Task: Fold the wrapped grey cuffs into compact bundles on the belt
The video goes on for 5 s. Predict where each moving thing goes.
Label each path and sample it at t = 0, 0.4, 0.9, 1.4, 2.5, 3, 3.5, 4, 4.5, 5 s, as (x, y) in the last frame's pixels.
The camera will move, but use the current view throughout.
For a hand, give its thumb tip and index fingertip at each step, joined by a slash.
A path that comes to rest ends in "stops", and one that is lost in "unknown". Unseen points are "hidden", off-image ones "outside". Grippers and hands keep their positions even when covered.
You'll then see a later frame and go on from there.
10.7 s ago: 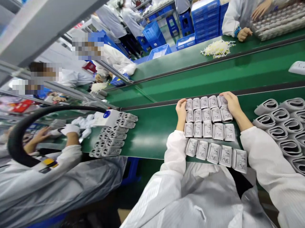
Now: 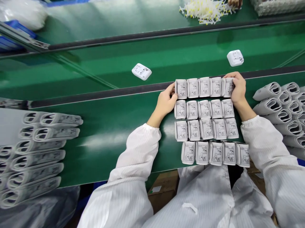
left hand: (176, 94)/(179, 82) (174, 92)/(178, 82) (173, 91)/(178, 81) (176, 92)/(178, 81) (175, 93)/(177, 82) (175, 93)/(177, 82) (174, 90)/(177, 82) (174, 86)/(176, 81) (176, 91)/(176, 81) (175, 91)/(177, 81)

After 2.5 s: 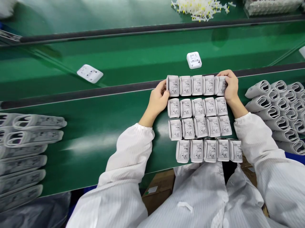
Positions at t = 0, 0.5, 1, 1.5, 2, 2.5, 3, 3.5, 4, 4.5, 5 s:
left hand: (169, 92)/(170, 80) (168, 92)/(170, 80) (167, 89)/(170, 80) (166, 84)/(169, 79) (169, 89)/(169, 79) (168, 89)/(170, 79) (169, 89)/(170, 79) (169, 89)/(170, 80) (169, 87)/(170, 80) stops

